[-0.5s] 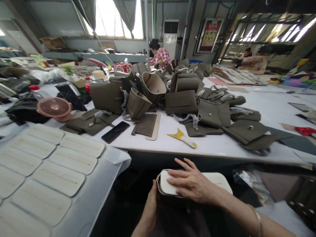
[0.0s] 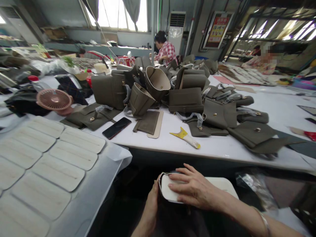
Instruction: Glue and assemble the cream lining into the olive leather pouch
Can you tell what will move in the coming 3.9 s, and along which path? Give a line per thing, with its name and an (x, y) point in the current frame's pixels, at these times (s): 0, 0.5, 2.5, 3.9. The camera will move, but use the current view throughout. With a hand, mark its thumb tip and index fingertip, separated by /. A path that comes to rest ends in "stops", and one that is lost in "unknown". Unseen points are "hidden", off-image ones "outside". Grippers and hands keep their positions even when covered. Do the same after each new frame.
olive leather pouch: (179, 207) (179, 210) (176, 214) (180, 207)
right hand: (180, 201)/(169, 190) (179, 198)/(168, 190) (177, 194)/(165, 186) (175, 192)/(165, 186)

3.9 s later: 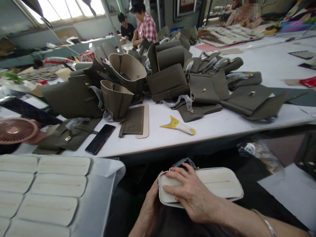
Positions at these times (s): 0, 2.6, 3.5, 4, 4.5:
cream oblong lining panel: (201, 185) (209, 181) (210, 180) (214, 191) (205, 185)
olive leather pouch: (185, 209) (192, 172) (199, 172) (202, 178) (198, 171)
left hand: (158, 181)/(164, 173) (240, 206)/(242, 184) (245, 194)/(244, 190) (237, 174)/(238, 176) (231, 171)/(237, 175)
right hand: (176, 196)/(163, 192) (218, 171)/(203, 169) unknown

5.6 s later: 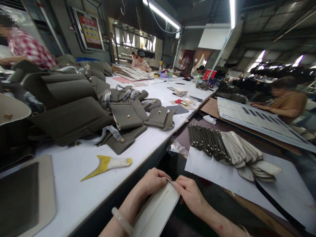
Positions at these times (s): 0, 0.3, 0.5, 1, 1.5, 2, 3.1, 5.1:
cream oblong lining panel: (155, 213) (155, 211) (155, 214) (159, 212) (151, 219) (147, 228) (148, 231) (145, 222)
olive leather pouch: (144, 204) (144, 203) (144, 206) (149, 208) (137, 218) (132, 221) (133, 218) (130, 220)
left hand: (166, 183)/(171, 182) (166, 182)/(171, 181) (165, 182)/(171, 182) (164, 184)/(173, 183) (153, 190)/(157, 173) (122, 234)/(118, 215) outside/(128, 228) (162, 200)/(162, 187)
right hand: (172, 181)/(175, 196) (170, 180)/(169, 190) (168, 181)/(169, 194) (167, 188)/(171, 192) (167, 191)/(170, 194) (169, 189)/(159, 180) (138, 206)/(139, 210) (138, 190)/(142, 192)

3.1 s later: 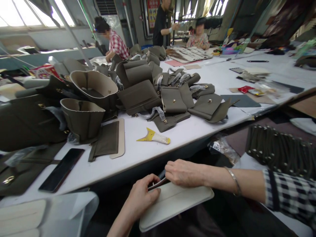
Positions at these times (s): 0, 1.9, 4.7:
cream oblong lining panel: (175, 200) (174, 192) (175, 202)
left hand: (155, 190)/(160, 187) (193, 187)/(195, 176) (149, 179)/(151, 183)
right hand: (170, 178)/(170, 181) (171, 166)/(174, 170) (167, 189)/(161, 181)

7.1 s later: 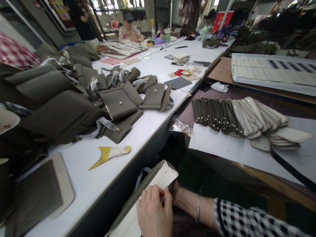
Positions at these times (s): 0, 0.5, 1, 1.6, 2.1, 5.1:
cream oblong lining panel: (146, 202) (142, 211) (141, 215) (140, 217) (139, 214) (150, 194)
olive leather pouch: (137, 196) (133, 203) (133, 203) (132, 205) (131, 206) (143, 187)
left hand: (165, 189)/(163, 199) (164, 190)/(164, 200) (161, 207)/(161, 205) (152, 217)/(152, 220) outside (177, 155)/(179, 175)

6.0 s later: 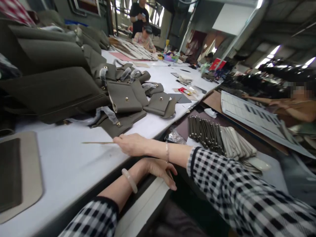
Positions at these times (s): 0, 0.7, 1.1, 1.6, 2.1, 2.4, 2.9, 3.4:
cream oblong lining panel: (143, 209) (149, 200) (151, 198) (151, 196) (151, 195) (150, 196) (145, 200) (150, 203)
olive leather pouch: (137, 196) (140, 190) (140, 189) (141, 188) (141, 188) (140, 188) (136, 193) (154, 214)
yellow forked tool with taped handle: (110, 143) (185, 193) (183, 193) (183, 195) (179, 194) (177, 194) (165, 200) (192, 193)
left hand: (176, 187)/(178, 175) (174, 185)/(178, 170) (174, 183)/(175, 165) (172, 181)/(174, 163) (171, 180)/(174, 161) (170, 182)/(174, 159) (174, 170)/(172, 157) (164, 171)/(164, 167)
right hand: (125, 146)/(119, 144) (180, 189)/(180, 189) (178, 188)/(177, 188) (175, 189)/(177, 194) (171, 187)/(172, 196) (169, 187)/(170, 194) (162, 185)/(159, 200) (185, 183)/(179, 197)

